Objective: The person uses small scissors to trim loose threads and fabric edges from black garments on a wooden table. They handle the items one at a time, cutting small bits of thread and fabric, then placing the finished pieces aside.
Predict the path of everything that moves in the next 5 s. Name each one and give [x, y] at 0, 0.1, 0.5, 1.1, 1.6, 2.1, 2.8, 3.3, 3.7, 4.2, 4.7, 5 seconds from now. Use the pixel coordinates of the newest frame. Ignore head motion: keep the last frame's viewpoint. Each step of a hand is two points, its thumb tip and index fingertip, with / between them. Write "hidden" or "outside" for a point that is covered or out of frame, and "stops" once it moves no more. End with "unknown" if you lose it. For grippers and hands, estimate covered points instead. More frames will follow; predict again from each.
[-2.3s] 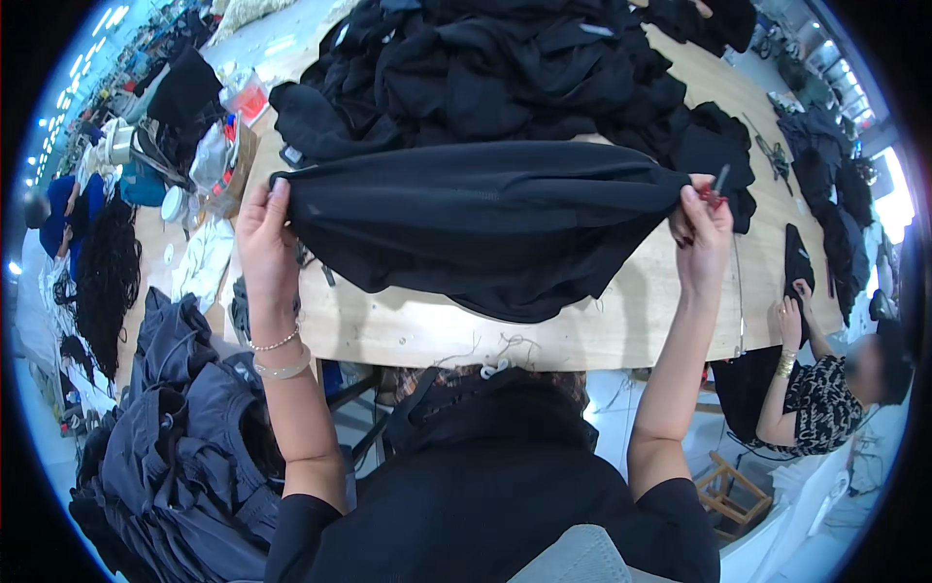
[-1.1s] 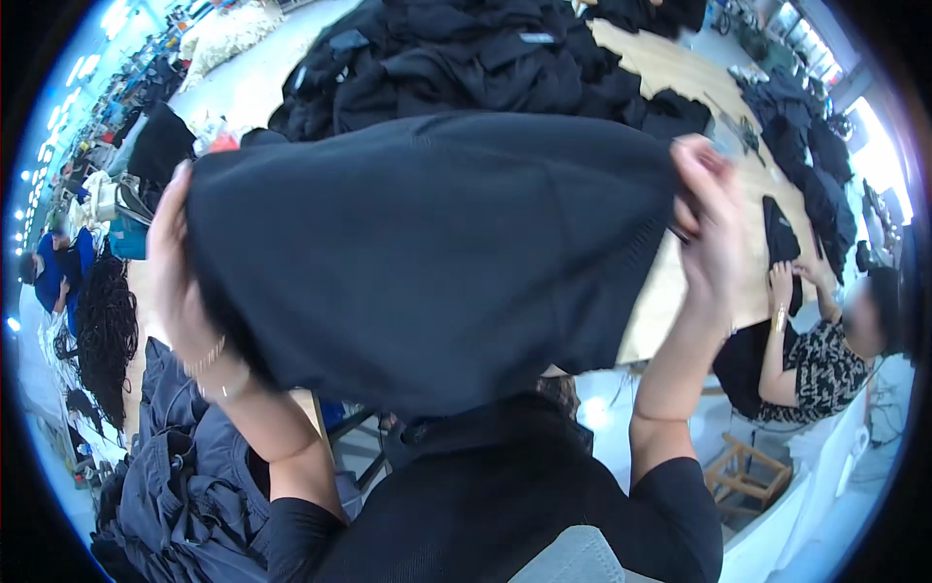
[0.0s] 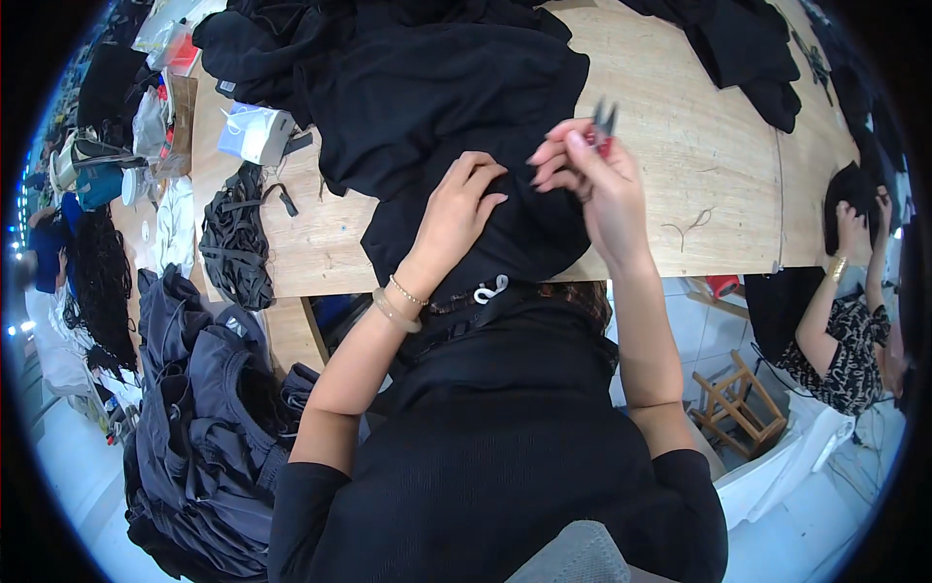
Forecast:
black garment: [444, 134] [448, 132] [444, 135] [452, 141] [458, 145] [460, 149] [461, 150] [461, 150] [460, 150] [457, 149] [456, 158] [453, 157]
red-handled thread snips: [600, 131] [565, 142] [595, 140] [585, 119] [600, 115] [622, 233] [573, 261] [584, 258] [567, 261] [564, 258] [599, 198] [711, 147]
left hand: [501, 199]/[502, 169] [496, 199]/[496, 166] [493, 182]/[486, 166] [541, 244]/[538, 233] [523, 262]/[533, 253] [529, 254]/[534, 246] [522, 262]/[531, 253] [519, 265]/[531, 254] [523, 264]/[531, 253] [520, 256]/[525, 247] [409, 283]/[402, 293] [238, 256]/[244, 252]
right hand: [575, 134]/[553, 136] [553, 144]/[535, 149] [577, 137]/[564, 141] [569, 118]/[557, 123] [588, 113]/[572, 116] [613, 233]/[626, 234] [568, 267]/[584, 258] [574, 264]/[587, 257] [559, 264]/[579, 259] [560, 258]/[581, 255] [584, 205]/[595, 197] [675, 134]/[679, 142]

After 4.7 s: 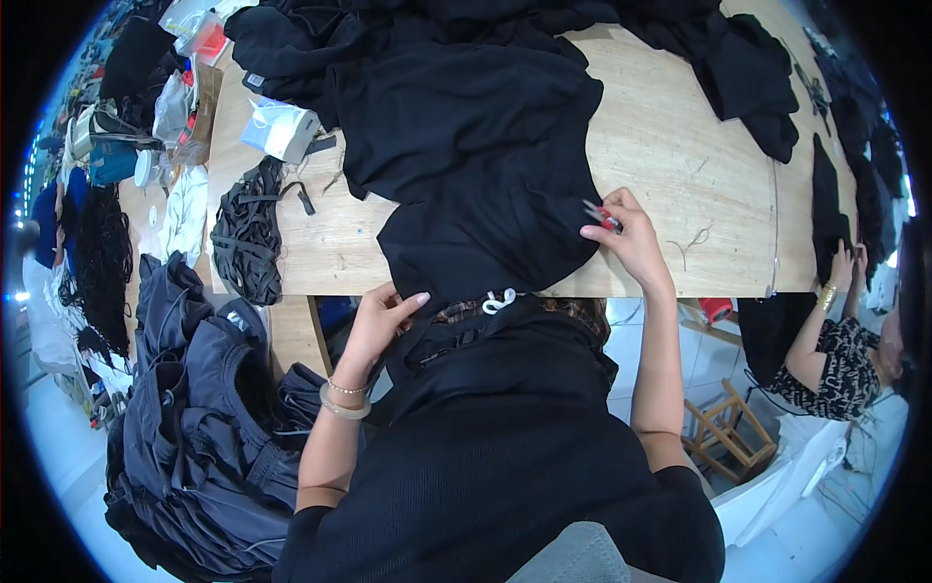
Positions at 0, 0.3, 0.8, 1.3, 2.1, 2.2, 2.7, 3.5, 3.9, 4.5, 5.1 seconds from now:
black garment: [473, 172] [477, 168] [481, 147] [464, 141] [466, 145] [467, 149] [464, 148] [461, 149] [474, 155] [477, 160] [459, 160]
red-handled thread snips: [604, 219] [709, 170] [621, 84] [609, 132] [617, 136] [614, 135] [615, 174] [597, 166] [558, 129] [553, 137] [598, 166]
left hand: [420, 288]/[411, 299] [263, 240]/[269, 237] [335, 124]/[316, 110] [530, 163]/[533, 140] [567, 148]/[565, 141] [561, 141]/[557, 141] [559, 135]/[555, 142] [561, 140]/[552, 143] [464, 153]/[456, 138] [469, 173]/[457, 140] [346, 173]/[355, 169]
right hand: [590, 224]/[600, 217] [677, 158]/[681, 166] [599, 82]/[594, 90] [585, 132]/[591, 145] [587, 141]/[598, 140] [586, 140]/[595, 140] [601, 174]/[622, 176] [583, 166]/[609, 169] [565, 128]/[552, 128] [565, 135]/[554, 131] [552, 154]/[559, 185]

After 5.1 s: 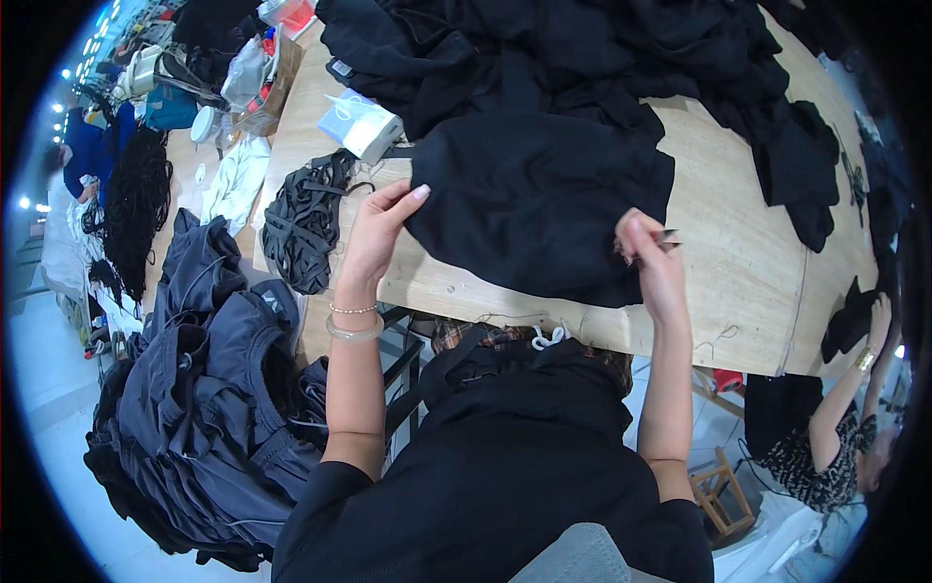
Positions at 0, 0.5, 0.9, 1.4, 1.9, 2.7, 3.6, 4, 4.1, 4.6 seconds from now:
black garment: [536, 204] [555, 205] [556, 214] [580, 215] [573, 231] [587, 233] [584, 233] [580, 219] [580, 220] [580, 227]
red-handled thread snips: [663, 240] [644, 168] [637, 214] [627, 263] [613, 272] [699, 208] [641, 259] [599, 245] [599, 245] [643, 232]
left hand: [426, 191]/[434, 189] [500, 226]/[485, 222] [481, 174]/[481, 189] [569, 280]/[553, 194] [495, 203]/[520, 216] [519, 204]/[537, 220] [537, 214]/[546, 194] [545, 225]/[548, 194] stops
right hand: [626, 221]/[624, 250] [593, 153]/[594, 160] [601, 313]/[602, 297] [579, 249]/[580, 250] [575, 267]/[586, 261] [665, 195]/[679, 198] [622, 283]/[617, 243] [597, 252]/[607, 179] [595, 252]/[605, 180] [620, 242]/[633, 164]

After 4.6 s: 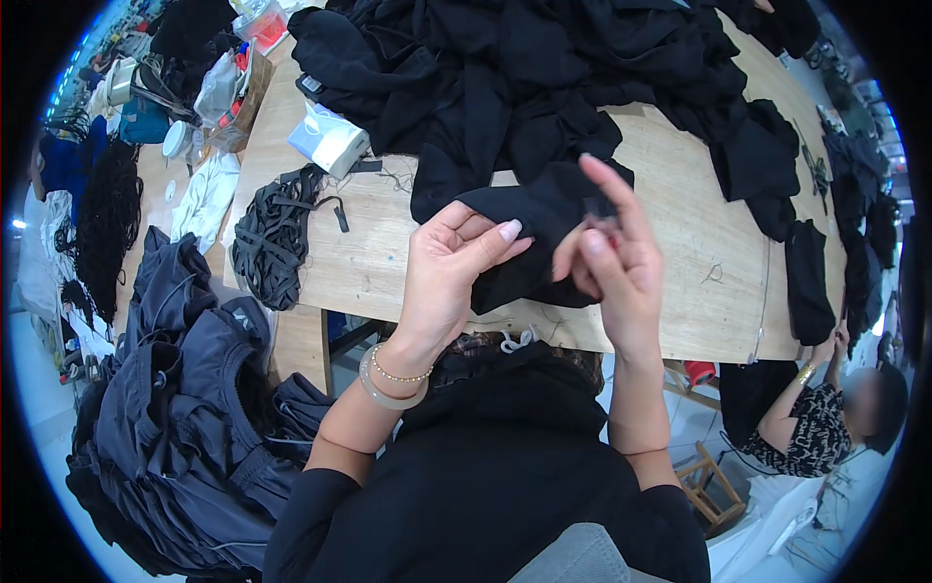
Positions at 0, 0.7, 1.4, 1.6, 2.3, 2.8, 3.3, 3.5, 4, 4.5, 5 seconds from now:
black garment: [542, 226] [517, 251] [508, 258] [506, 264] [501, 258] [508, 260] [508, 263] [502, 234] [531, 239] [522, 240] [528, 255]
red-handled thread snips: [601, 224] [529, 210] [510, 226] [508, 232] [524, 219] [532, 230] [539, 230] [554, 219] [579, 196] [579, 215] [571, 205]
left hand: [509, 226]/[513, 202] [478, 234]/[461, 212] [451, 228]/[455, 223] [459, 230]/[462, 228] [442, 217]/[449, 219] [459, 215]/[465, 217] [463, 217]/[469, 219] [435, 201]/[444, 201] [494, 232]/[496, 215] [488, 202]/[494, 211] [521, 230]/[521, 211]
right hand: [580, 235]/[590, 163] [484, 211]/[502, 206] [501, 238]/[516, 220] [496, 241]/[513, 223] [502, 227]/[521, 221] [510, 238]/[542, 226] [503, 234]/[530, 227] [508, 231]/[529, 216] [551, 203]/[543, 198] [539, 209]/[537, 187] [517, 202]/[542, 203]

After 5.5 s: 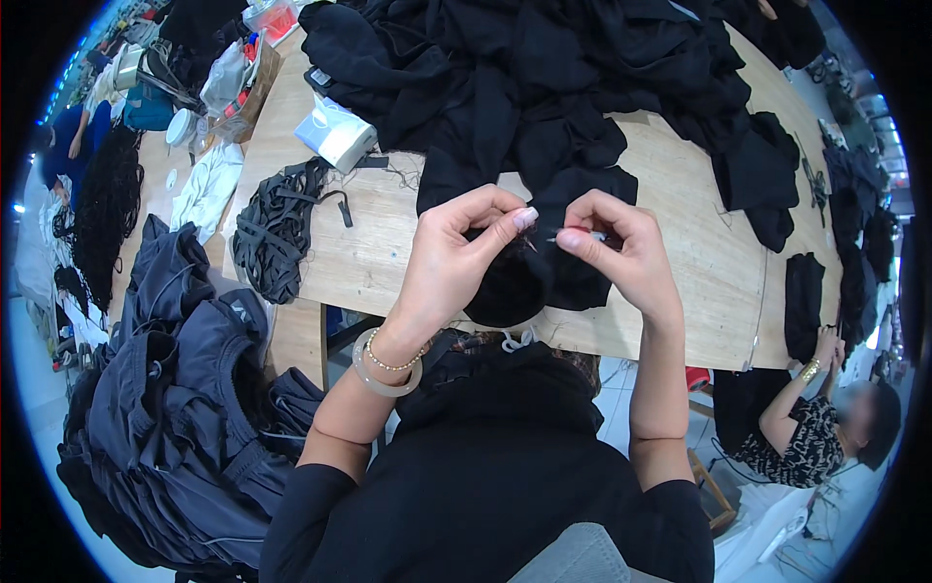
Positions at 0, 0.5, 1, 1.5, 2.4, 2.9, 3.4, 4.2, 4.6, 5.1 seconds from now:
black garment: [536, 255] [531, 272] [530, 277] [540, 272] [549, 261] [540, 248] [542, 250] [544, 259] [522, 216] [556, 243]
red-handled thread snips: [580, 235] [572, 245] [560, 248] [559, 247] [584, 204] [598, 252] [598, 242] [586, 233] [600, 218] [650, 236]
left hand: [526, 216]/[524, 223] [533, 226]/[537, 227] [542, 236]/[547, 240] [533, 217]/[539, 224] [532, 237]/[543, 250] [531, 225]/[545, 222] [535, 226]/[543, 219] [542, 237]/[542, 232] [585, 259]/[582, 244] [498, 262]/[475, 277]
right hand: [559, 236]/[578, 238] [538, 256]/[552, 249] [538, 261]/[547, 262] [556, 249]/[552, 250] [550, 210]/[549, 216] [554, 226]/[569, 218] [570, 234]/[594, 228] [561, 231]/[585, 227] [593, 223]/[592, 229] [640, 221]/[638, 232]

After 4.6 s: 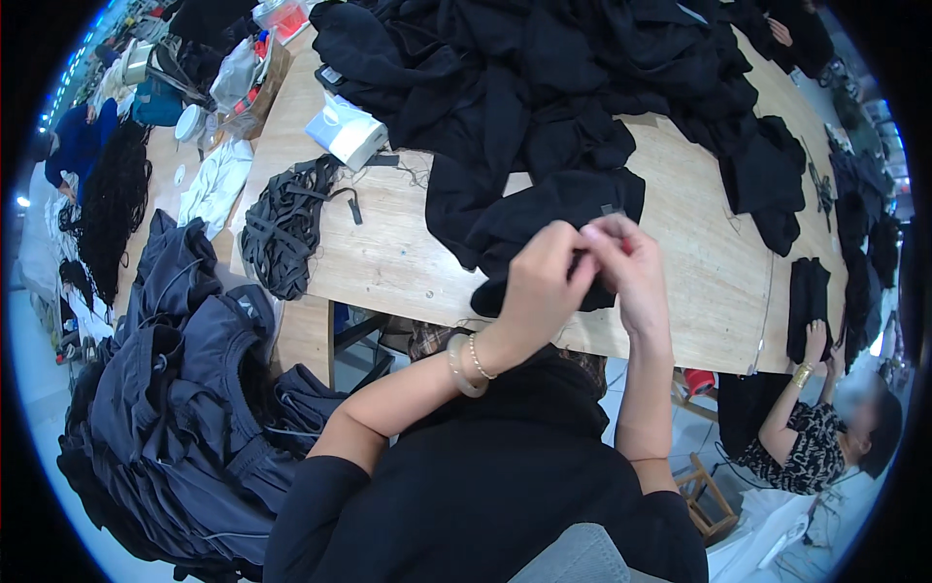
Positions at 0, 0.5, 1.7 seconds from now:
black garment: [532, 216] [565, 244] [756, 157]
red-handled thread snips: [609, 219] [657, 237] [741, 152]
left hand: [594, 259]/[591, 245] [507, 262]/[484, 276] [330, 85]/[323, 91]
right hand: [602, 223]/[601, 230] [648, 223]/[646, 234] [757, 153]/[756, 149]

